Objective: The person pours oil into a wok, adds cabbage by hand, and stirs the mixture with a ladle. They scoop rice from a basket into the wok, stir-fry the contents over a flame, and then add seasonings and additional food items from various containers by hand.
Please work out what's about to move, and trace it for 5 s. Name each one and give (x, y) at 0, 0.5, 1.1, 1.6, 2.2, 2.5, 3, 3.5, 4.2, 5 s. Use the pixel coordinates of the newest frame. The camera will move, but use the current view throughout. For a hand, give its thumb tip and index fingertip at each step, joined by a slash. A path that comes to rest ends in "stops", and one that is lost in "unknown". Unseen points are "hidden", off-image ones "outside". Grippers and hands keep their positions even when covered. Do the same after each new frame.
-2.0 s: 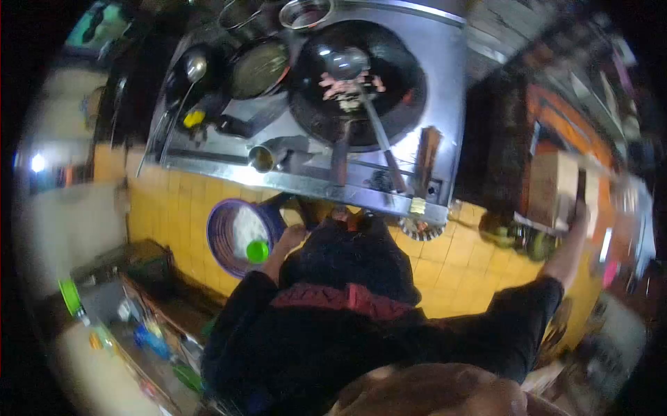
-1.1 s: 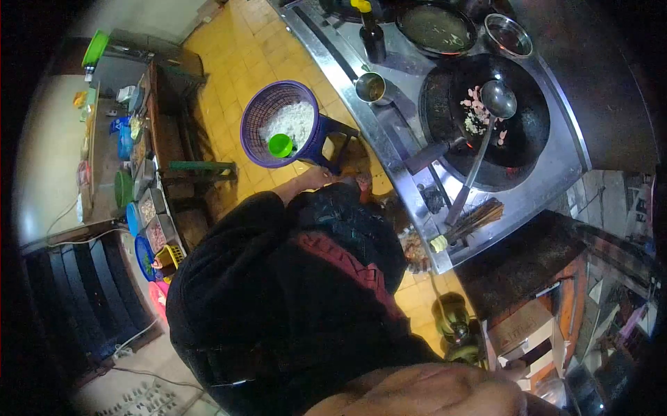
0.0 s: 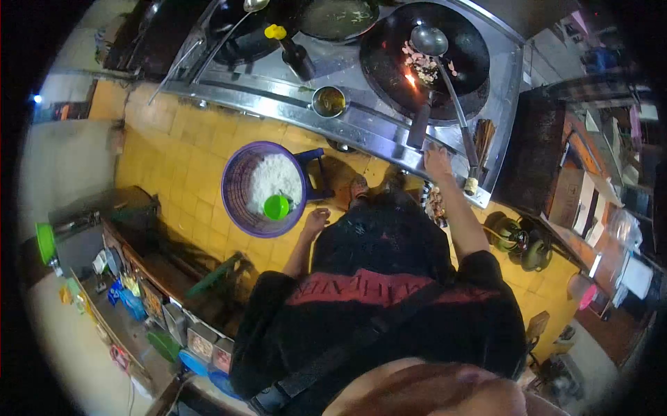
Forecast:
long metal ladle with dark handle: (452, 96) (452, 96) (452, 96) (452, 96) (452, 96) (452, 96) (449, 88) (465, 96) (468, 94) (477, 93)
metal oil cup: (329, 102) (329, 102) (329, 102) (329, 102) (331, 101) (330, 102) (344, 99) (378, 95) (428, 25) outside
egg: (431, 149) (457, 128) (442, 49) (447, 39) hidden hidden hidden hidden hidden hidden
left hand: (329, 211)/(328, 207) (318, 211)/(321, 206) (327, 222)/(330, 222) (327, 209)/(328, 209) (333, 111)/(321, 88) (327, 111)/(320, 95) (331, 99)/(328, 90) (367, 103)/(363, 101) (416, 17)/(414, 5) outside
right hand: (427, 149)/(434, 143) (442, 119)/(446, 120) (438, 44)/(449, 38) (445, 32)/(453, 32) (522, 210)/(521, 208) (499, 187)/(508, 186) (461, 135)/(459, 133) (486, 161)/(489, 151) (490, 164)/(494, 149) (477, 147)/(480, 141)

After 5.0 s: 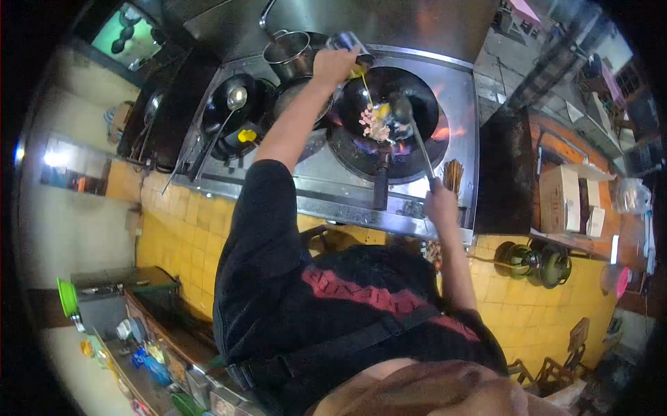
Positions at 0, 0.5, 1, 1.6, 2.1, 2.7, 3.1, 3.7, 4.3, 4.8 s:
long metal ladle with dark handle: (419, 142) (407, 155) (400, 142) (413, 160) (394, 157) hidden hidden hidden hidden hidden
metal oil cup: (350, 52) (330, 155) (326, 188) stops
left hand: (351, 56)/(355, 48) (320, 157)/(312, 160) (318, 186)/(313, 182) (317, 280)/(308, 276) (357, 367)/(358, 365) (411, 400)/(412, 398) (411, 388)/(410, 386) (385, 415)/(387, 412) (393, 401)/(393, 400) (400, 399)/(399, 398)
right hand: (430, 192)/(433, 186) (425, 195)/(428, 190) (426, 185)/(430, 186) (428, 197)/(432, 191) (392, 197)/(402, 187) outside outside outside outside outside

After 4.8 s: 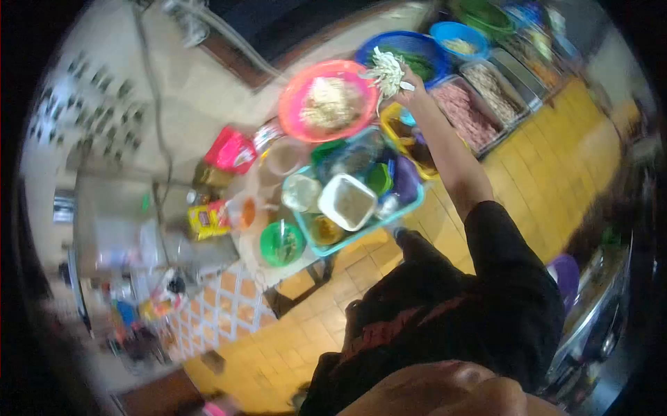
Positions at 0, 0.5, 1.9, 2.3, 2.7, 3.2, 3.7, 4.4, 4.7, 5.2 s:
handful of shredded cabbage: (387, 71) (578, 332) (526, 415) stops
left hand: (360, 300)/(360, 296) (374, 288)/(375, 286) (514, 311)/(510, 308) (503, 299)/(501, 296) (525, 302)/(520, 302) (526, 312)/(521, 310) (509, 334)/(506, 331) (494, 337)/(489, 333) (503, 341)/(501, 340) (503, 318)/(501, 315)
right hand: (399, 60)/(387, 57) (590, 351)/(593, 341) outside outside outside outside outside outside outside outside

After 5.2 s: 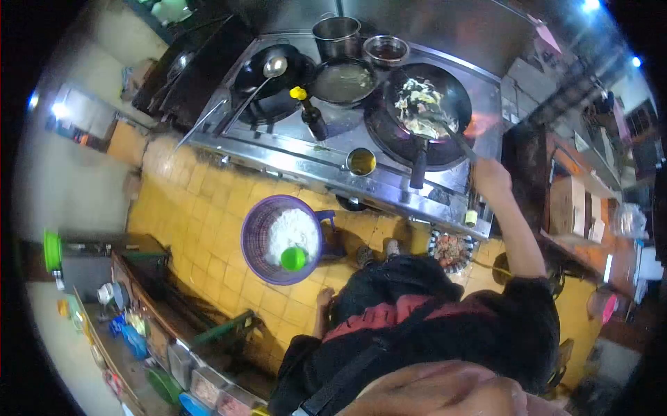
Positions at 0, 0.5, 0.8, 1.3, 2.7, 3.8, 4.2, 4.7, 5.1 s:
long metal ladle with dark handle: (456, 138) (456, 128) (458, 137) (436, 142) stops
green plastic scoop: (294, 258) (294, 258) (294, 258) (294, 258) (284, 242) (279, 253) (292, 260) (288, 240) (298, 262)
left hand: (335, 286)/(335, 287) (323, 283)/(325, 281) (338, 305)/(339, 303) (348, 309)/(347, 308) (288, 278)/(286, 279) (300, 272)/(284, 283) (299, 272)/(279, 282) (296, 274)/(280, 284) (308, 272)/(292, 276)
right hand: (481, 171)/(481, 161) (468, 165)/(470, 157) (479, 175)/(479, 171) (413, 228)/(411, 232) (279, 237)/(276, 236) (282, 254)/(268, 252) (295, 262)/(280, 257) (294, 243)/(281, 240) (300, 262)/(288, 260)

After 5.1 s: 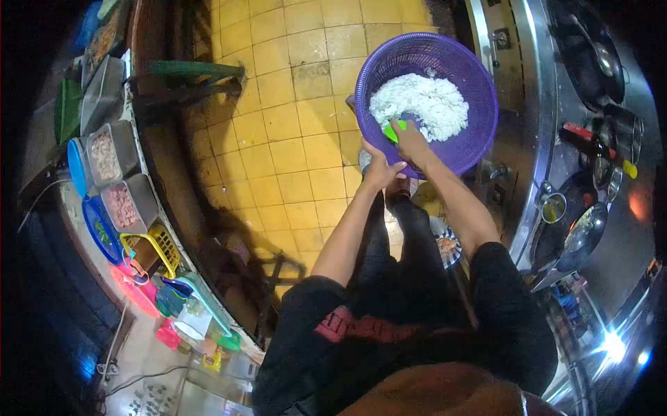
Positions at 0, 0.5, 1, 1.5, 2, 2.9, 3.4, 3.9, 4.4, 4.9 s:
purple rice basket: (426, 105) (435, 110) (433, 110) (443, 113) (436, 109) (425, 106) stops
green plastic scoop: (394, 130) (430, 119) (411, 140) (561, 211) (600, 265) (399, 131) (420, 102) (422, 136) (398, 133) (416, 119)
left hand: (395, 158)/(373, 134) (407, 159)/(377, 134) (406, 161)/(367, 137) (407, 162)/(390, 142) (401, 159)/(380, 137) (400, 159)/(373, 150) (401, 159)/(374, 149) (401, 159)/(381, 150) (399, 159)/(375, 148) (401, 160)/(375, 145)
right hand: (405, 141)/(395, 118) (435, 133)/(429, 106) (423, 138)/(404, 122) (554, 218)/(552, 209) (593, 265)/(601, 268) (407, 137)/(404, 119) (428, 109)/(425, 90) (429, 134)/(422, 114) (404, 138)/(393, 122) (423, 122)/(416, 108)

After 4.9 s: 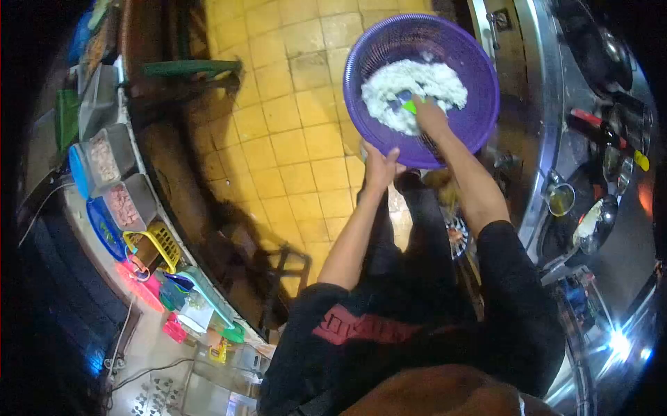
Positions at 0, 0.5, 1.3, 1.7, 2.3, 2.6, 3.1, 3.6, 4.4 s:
long metal ladle with dark handle: (561, 253) (561, 253) (561, 253) (561, 253) (561, 253) (566, 259) (572, 262) (614, 284) (612, 291)
purple rice basket: (421, 90) (424, 92) (436, 95) stops
green plastic scoop: (412, 105) (418, 129) (584, 263) (594, 269) (517, 207) (449, 165) (489, 169) stops
left hand: (396, 148)/(369, 134) (397, 146)/(378, 134) (599, 217)/(593, 201) (565, 232)/(558, 223) (483, 163)/(483, 156) (422, 119)/(428, 124) (449, 158)/(444, 151) (530, 226)/(528, 216) (543, 242)/(543, 233)
right hand: (420, 109)/(413, 94) (430, 129)/(412, 107) (559, 234)/(564, 215) (590, 262)/(597, 259) (566, 266)/(575, 262) (543, 271)/(542, 267) (548, 287)/(542, 284) (626, 320)/(626, 314) (634, 325)/(633, 318)

